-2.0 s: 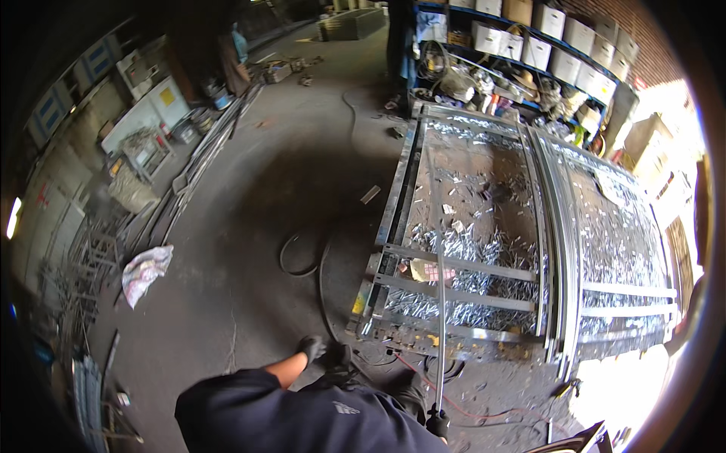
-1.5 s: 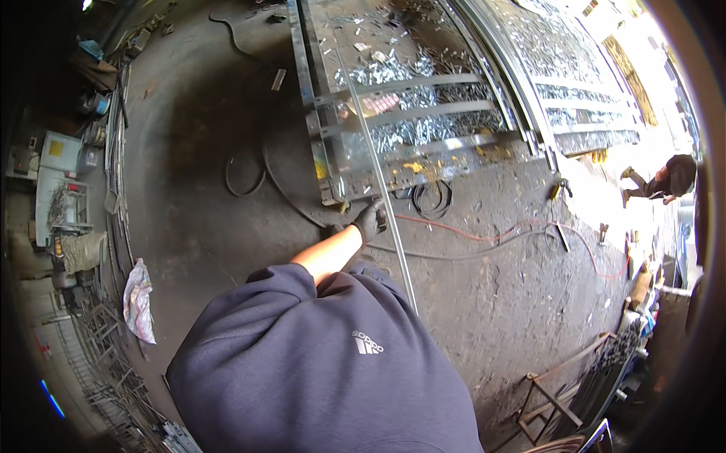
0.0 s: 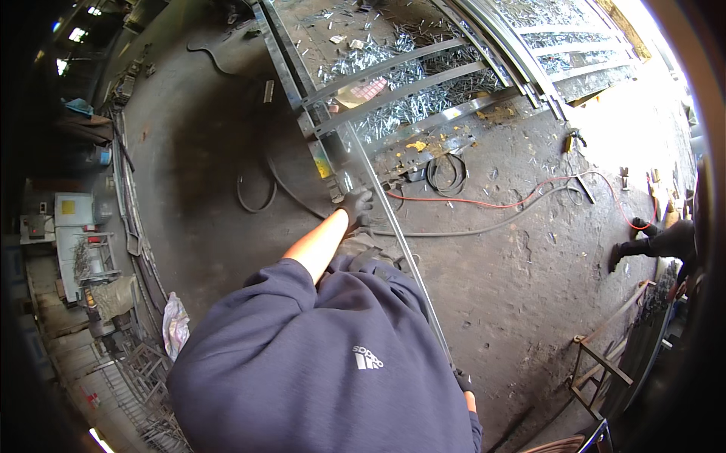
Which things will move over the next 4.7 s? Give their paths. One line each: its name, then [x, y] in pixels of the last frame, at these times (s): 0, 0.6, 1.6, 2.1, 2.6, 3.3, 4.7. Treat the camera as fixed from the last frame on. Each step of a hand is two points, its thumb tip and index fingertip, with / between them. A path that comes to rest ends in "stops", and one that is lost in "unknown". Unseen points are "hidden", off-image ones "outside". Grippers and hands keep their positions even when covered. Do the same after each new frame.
long silver metal bar: [397, 232] [400, 238] [387, 212] [369, 171] [337, 106] [319, 77] [318, 72]
left hand: [371, 193]/[372, 195] [296, 264]/[295, 269] [298, 254]/[297, 257] [290, 249]/[287, 254] [283, 260]/[281, 261] [274, 227]/[274, 230] [277, 226]/[276, 232]
right hand: [451, 366]/[450, 373] [446, 354]/[445, 361] [436, 334]/[434, 344] [413, 269]/[414, 277] [409, 266]/[408, 269] [383, 199]/[381, 201] [380, 197]/[380, 201]

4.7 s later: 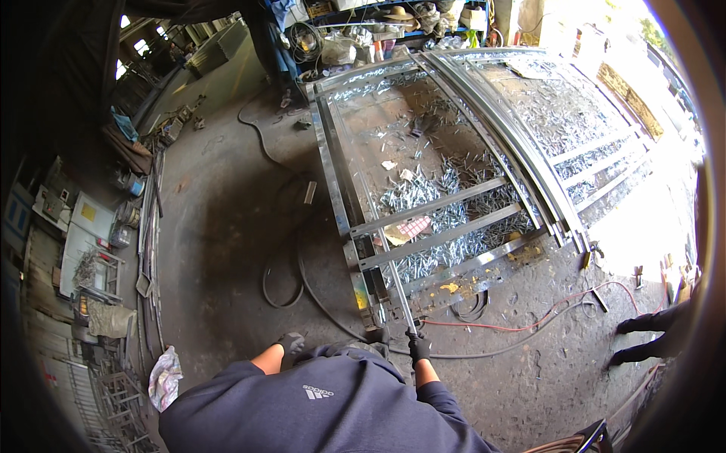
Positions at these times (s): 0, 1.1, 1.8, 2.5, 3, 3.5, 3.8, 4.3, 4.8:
long silver metal bar: hidden hidden [470, 161] [478, 304] [453, 378] [450, 356] [448, 336] [440, 313] [433, 296]
left hand: [305, 339]/[303, 343] [313, 339]/[313, 339] [360, 356]/[364, 359] [442, 334]/[442, 341] [445, 337]/[447, 340] [441, 322]/[446, 323] [418, 332]/[419, 332] [318, 384]/[319, 386] [320, 368]/[321, 368]
right hand: [409, 331]/[408, 334] [433, 303]/[437, 299] [489, 272]/[489, 276] [490, 413]/[490, 413] outside [474, 447]/[469, 449] [472, 426]/[468, 429] [470, 402]/[464, 409] [470, 404]/[464, 412]

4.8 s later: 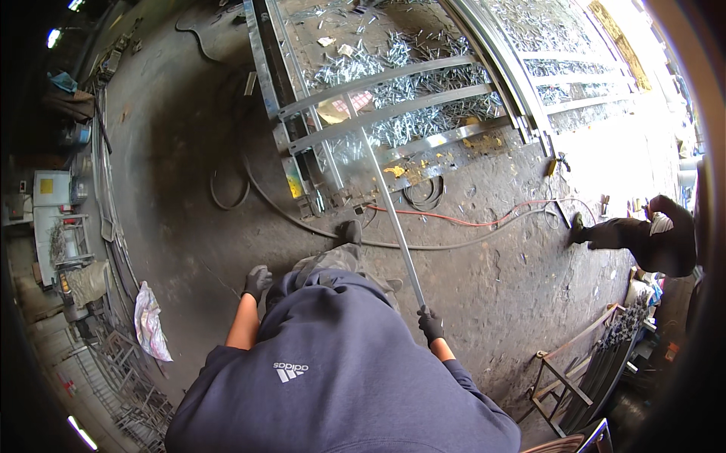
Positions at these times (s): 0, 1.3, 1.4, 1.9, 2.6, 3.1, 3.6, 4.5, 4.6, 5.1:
long silver metal bar: [379, 181] [340, 84] [340, 83] [337, 77] [336, 70] [335, 69] [339, 78] [337, 70] stops
long silver metal bar: hidden hidden hidden hidden hidden hidden hidden hidden [473, 33] [455, 49]
left hand: [266, 269]/[268, 269] [270, 254]/[268, 256] [267, 248]/[268, 250] [265, 272]/[269, 274] [299, 299]/[300, 298] [299, 304]/[301, 304] [273, 303]/[275, 305] [297, 294]/[299, 292] [305, 303]/[307, 299] [335, 283]/[336, 285]
right hand: [425, 305]/[419, 313] [390, 211]/[385, 216] [387, 204]/[384, 210] [388, 202]/[385, 208] [375, 197]/[373, 201] [381, 210]/[378, 212] [386, 208]/[383, 213] [498, 132]/[507, 125] [499, 121]/[506, 115] [469, 160]/[468, 162]

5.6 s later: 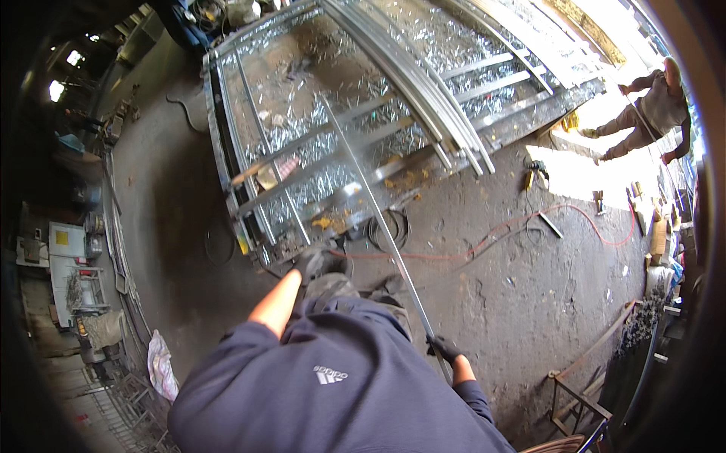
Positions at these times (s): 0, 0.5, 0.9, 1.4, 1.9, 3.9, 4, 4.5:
long silver metal bar: [380, 221] [356, 281] [357, 278] [359, 263] [342, 235] [290, 127] [296, 128] [289, 127]
left hand: [318, 251]/[318, 256] [334, 215]/[338, 217] [336, 216]/[338, 213] [319, 250]/[323, 248] [281, 298]/[277, 297] [261, 301]/[259, 300] [261, 301]/[260, 301] [250, 293]/[255, 294]
right hand: [430, 338]/[427, 344] [409, 384]/[408, 393] [405, 382]/[403, 388] [408, 352]/[405, 354] [392, 330]/[392, 337] [335, 216]/[337, 222] [337, 215]/[339, 223] [432, 141]/[442, 134]

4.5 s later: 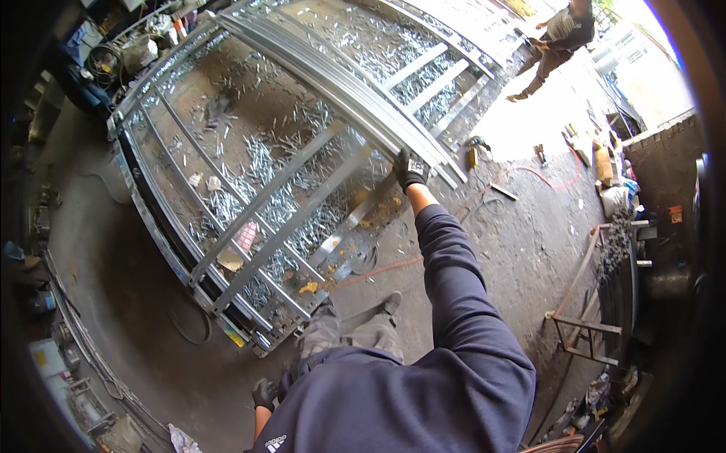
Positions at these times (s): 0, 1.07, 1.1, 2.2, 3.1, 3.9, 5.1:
long silver metal bar: [323, 93] [392, 286] [391, 288] [407, 302] [363, 265] [370, 273] [259, 166]
left hand: [263, 377]/[266, 375] [372, 279]/[373, 279] [373, 276]/[376, 278] [354, 270]/[356, 273] [324, 302]/[327, 300] [320, 362]/[311, 359] [309, 352]/[302, 344]
right hand: [396, 164]/[404, 153] [470, 353]/[470, 355] [468, 353]/[467, 356] [476, 363]/[478, 368] [460, 352]/[464, 359] [451, 346]/[451, 351] [367, 269]/[363, 270]

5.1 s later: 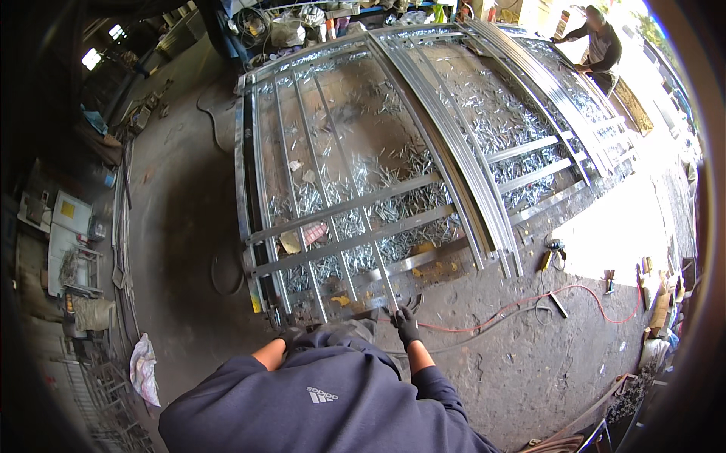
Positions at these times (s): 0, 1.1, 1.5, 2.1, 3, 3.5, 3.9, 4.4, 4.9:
long silver metal bar: [433, 147] [433, 147] [433, 147] [433, 147] [437, 162] [416, 179] [434, 249] [440, 331] [429, 330]
left hand: [307, 351]/[306, 342] [308, 341]/[305, 336] [304, 342]/[299, 338] [306, 342]/[304, 336] [310, 357]/[309, 347] [324, 323]/[329, 325] [418, 329]/[422, 333] [444, 315]/[449, 321] [427, 297]/[430, 297]
right hand: [398, 312]/[395, 311] [396, 303]/[393, 310] [391, 296]/[391, 298] [396, 314]/[393, 316] [463, 262]/[477, 252] [451, 294]/[447, 300] [470, 380]/[465, 386] [472, 426]/[469, 431] [463, 435]/[461, 436]

